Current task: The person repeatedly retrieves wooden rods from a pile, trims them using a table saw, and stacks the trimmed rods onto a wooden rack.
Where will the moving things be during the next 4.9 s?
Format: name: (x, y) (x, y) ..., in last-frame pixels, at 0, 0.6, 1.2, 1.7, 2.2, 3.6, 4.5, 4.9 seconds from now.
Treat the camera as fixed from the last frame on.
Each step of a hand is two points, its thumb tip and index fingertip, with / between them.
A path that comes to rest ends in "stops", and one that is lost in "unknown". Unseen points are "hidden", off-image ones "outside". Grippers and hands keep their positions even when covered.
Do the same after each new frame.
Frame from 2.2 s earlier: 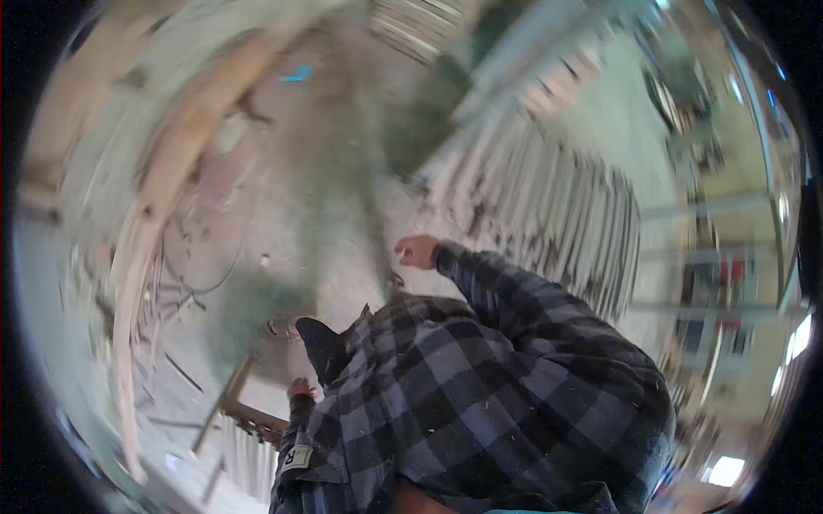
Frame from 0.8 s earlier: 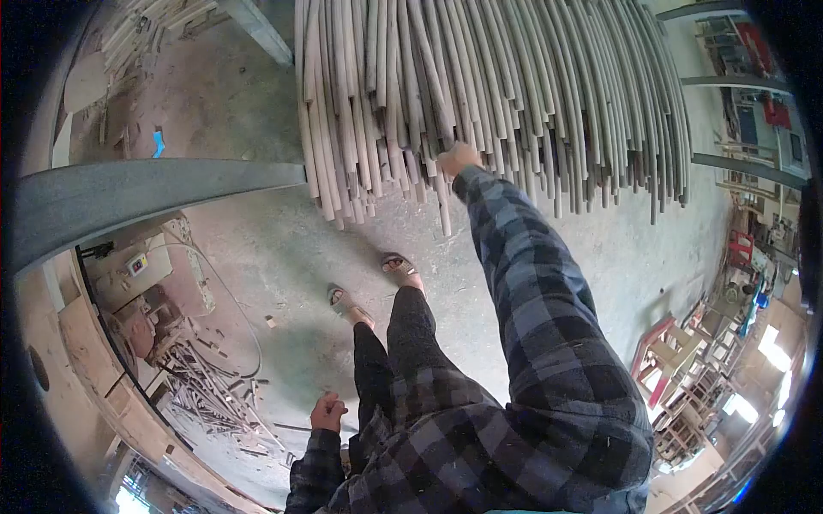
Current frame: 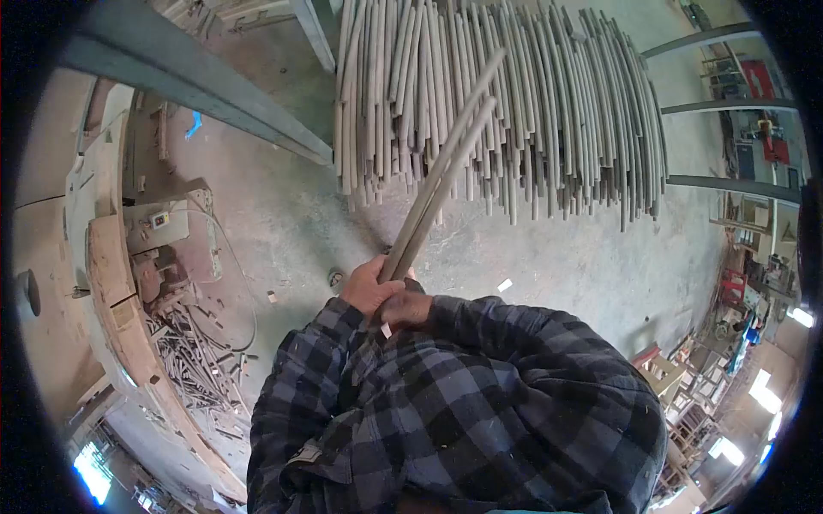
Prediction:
pair of wooden rods: (441, 177) (222, 230) (196, 455) (185, 452) (135, 392) (102, 256) (99, 256) (108, 249)
left hand: (402, 283)/(399, 268) (301, 369)/(278, 331) (194, 465)/(180, 446) (179, 470)/(167, 458) (131, 418)/(128, 413) (116, 315)/(113, 307) (114, 309)/(113, 305) (100, 322)/(102, 319)
right hand: (381, 322)/(372, 314) (307, 354)/(302, 338) (233, 434)/(215, 423) (188, 420)/(201, 409) (129, 309)/(136, 305) (90, 193)/(89, 195) (105, 214)/(94, 230) (104, 212)/(95, 229)

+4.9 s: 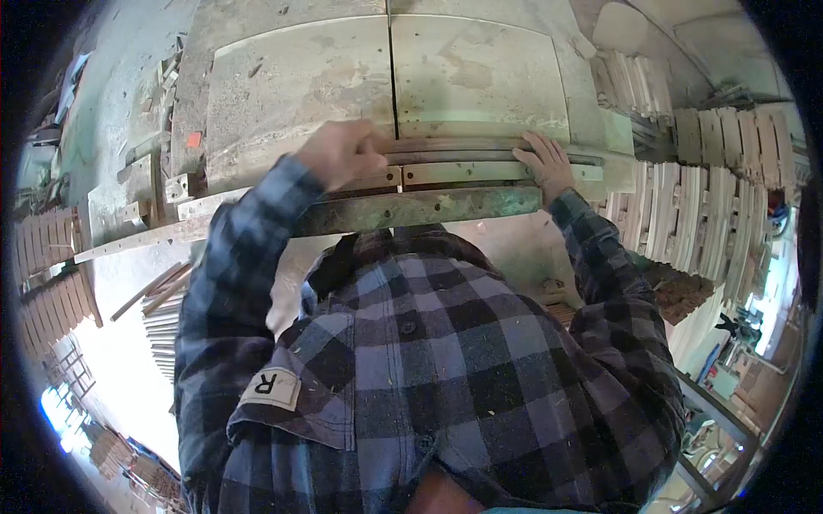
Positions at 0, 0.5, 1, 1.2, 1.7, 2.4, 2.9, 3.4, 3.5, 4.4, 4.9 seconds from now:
pair of wooden rods: (476, 150) (480, 146) (484, 144) (483, 145) (483, 148) (486, 152) (487, 150) (483, 154) (482, 153) (499, 158) (498, 158)
wooden table saw sled with fence: (395, 116) (395, 112) (397, 121) (399, 123) (401, 128) (402, 136) (398, 115) stops
left hand: (381, 167)/(376, 143) (329, 210)/(309, 209) (335, 219)/(311, 217) (338, 221)/(312, 216) (340, 222)/(314, 216) (339, 225)/(314, 220) (350, 162)/(326, 123) (362, 154)/(378, 136) (348, 157)/(361, 140) (108, 112)/(107, 111) (355, 134)/(362, 118)
right hand: (531, 182)/(518, 152) (530, 167)/(516, 148) (535, 196)/(518, 153) (535, 198)/(519, 157) (529, 198)/(520, 157) (532, 200)/(524, 161) (528, 162)/(519, 149) (529, 166)/(519, 153) (527, 167)/(518, 152) (579, 160)/(580, 146) (581, 162)/(580, 150)

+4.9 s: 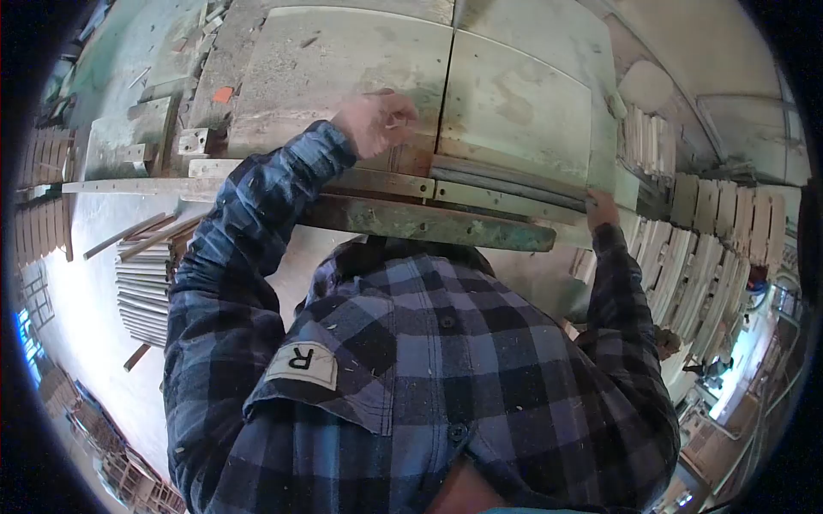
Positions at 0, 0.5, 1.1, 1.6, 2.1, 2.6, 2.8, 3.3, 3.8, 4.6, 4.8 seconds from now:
pair of wooden rods: (512, 182) (529, 189) (515, 179) (330, 152) (329, 150) (360, 154) (366, 154) (355, 153) (359, 156) (369, 151) (371, 149)
left hand: (400, 127)/(411, 114) (449, 173)/(465, 155) (429, 171)/(439, 150) (292, 151)/(296, 136) (269, 153)/(265, 138) (266, 144)/(267, 134) (267, 154)/(266, 141) (268, 178)/(269, 151) (275, 183)/(271, 159) (276, 177)/(272, 151) (274, 177)/(273, 152)
right hand: (588, 202)/(590, 192) (604, 211)/(602, 196) (587, 205)/(585, 195) (433, 173)/(419, 145) (453, 173)/(444, 148) (507, 187)/(505, 163) (510, 251)/(506, 213) (486, 238)/(509, 206) (488, 240)/(513, 207) unknown

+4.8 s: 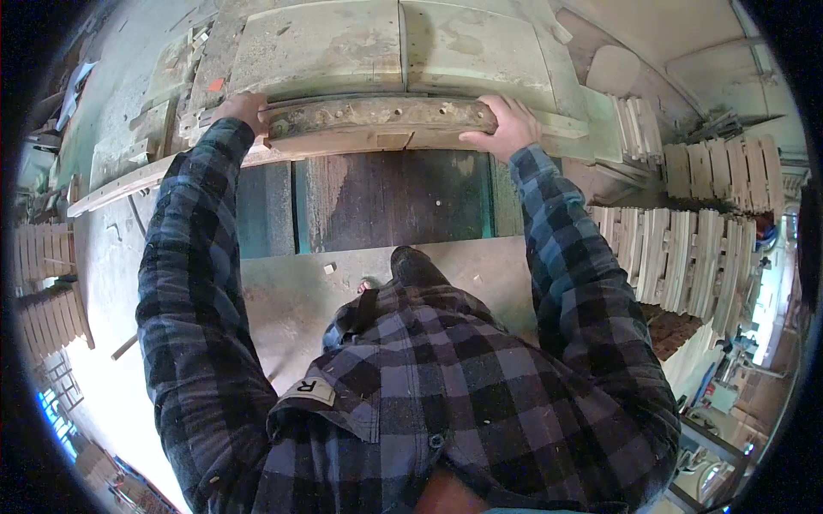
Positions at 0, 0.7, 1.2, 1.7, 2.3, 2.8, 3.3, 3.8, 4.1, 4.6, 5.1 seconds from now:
pair of wooden rods: (347, 96) (312, 99) (313, 82) (251, 65) (130, 163) (127, 256) (140, 297) (160, 337) (178, 356) (139, 371) (131, 374)
wooden table saw sled with fence: (403, 69) (402, 70) (398, 61) (375, 66) stops
short wooden rod offcut: hidden (449, 74) (449, 74) (415, 142) hidden hidden hidden hidden hidden hidden hidden
left hand: (261, 126)/(261, 106) (264, 120)/(261, 96) (264, 102)/(265, 87) (216, 120)/(219, 118) (166, 209)/(181, 195) (135, 251)/(140, 241) (139, 294)/(142, 284) (151, 329)/(155, 316) (183, 338)/(188, 333) (155, 362)/(160, 364) (157, 368)/(157, 374)
right hand: (467, 135)/(482, 100) (465, 136)/(482, 106) (469, 63)/(465, 44) (417, 87)/(411, 80) (313, 4)/(314, 5) (183, 180)/(173, 181) (216, 201)/(206, 195) (304, 265)/(292, 252) (403, 311)/(400, 297) (325, 302)/(326, 294) (210, 305)/(213, 296)

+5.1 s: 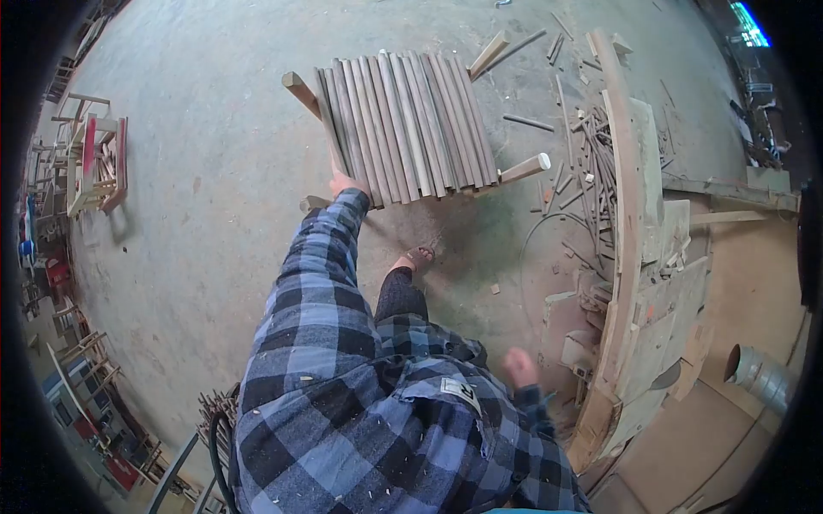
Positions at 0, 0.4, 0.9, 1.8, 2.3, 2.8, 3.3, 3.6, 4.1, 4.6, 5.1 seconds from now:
pair of wooden rods: (337, 135) (363, 143) hidden hidden hidden hidden hidden hidden hidden hidden hidden
pair of wooden rods: hidden hidden hidden (355, 467) (361, 469) (370, 506) outside outside (580, 455) (608, 417) (618, 433)
left hand: (356, 183)/(340, 172) (413, 221)/(405, 188) (445, 304)/(450, 295) (419, 397)/(423, 391) (407, 426)/(410, 423) (379, 495)/(383, 491) outside outside (554, 477)/(559, 473) (594, 441)/(597, 437) (640, 420)/(640, 425)
right hand: (508, 358)/(510, 351) (495, 395)/(492, 394) (422, 436)/(423, 433) (353, 450)/(342, 451) (359, 451)/(358, 448) (369, 493)/(368, 489) (370, 486)/(373, 484) (400, 487)/(413, 484) (481, 493)/(486, 477) (524, 478)/(527, 462) (555, 483)/(555, 473)

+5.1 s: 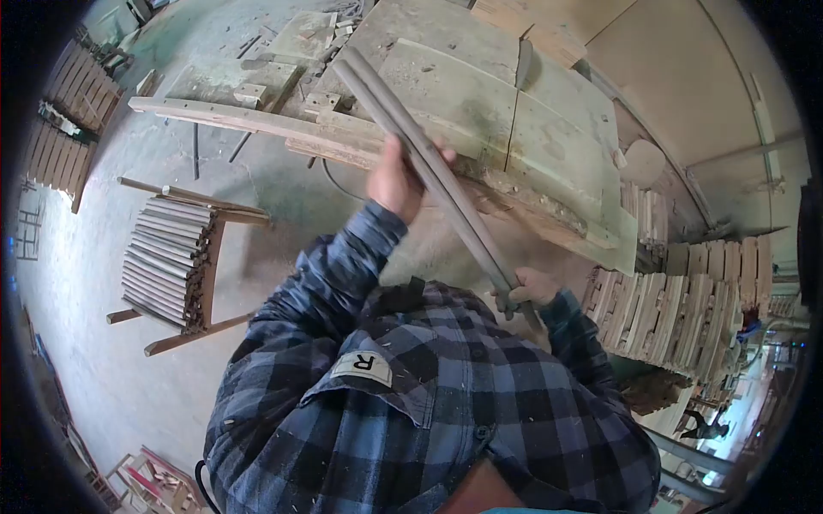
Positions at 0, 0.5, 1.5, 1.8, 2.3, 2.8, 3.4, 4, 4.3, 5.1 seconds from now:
pair of wooden rods: (431, 173) (471, 142) (562, 199) (557, 193) (547, 197) (554, 186) (554, 177) (553, 182) stops
left hand: (388, 133)/(425, 131) (376, 66)/(384, 59) (498, 166)/(499, 163) (501, 163)/(501, 155) (478, 188)/(480, 157) (476, 187)/(475, 155) (477, 178)/(473, 149) (472, 181)/(469, 151) (476, 184)/(472, 151) (507, 164)/(502, 154)
right hand: (512, 302)/(497, 294) (566, 237)/(561, 236) (608, 217)/(605, 199) (580, 221)/(570, 202) (574, 217)/(566, 204) (568, 228)/(567, 191) (566, 218)/(568, 183) (563, 219)/(569, 185) (562, 220)/(571, 183) (566, 206)/(559, 194)

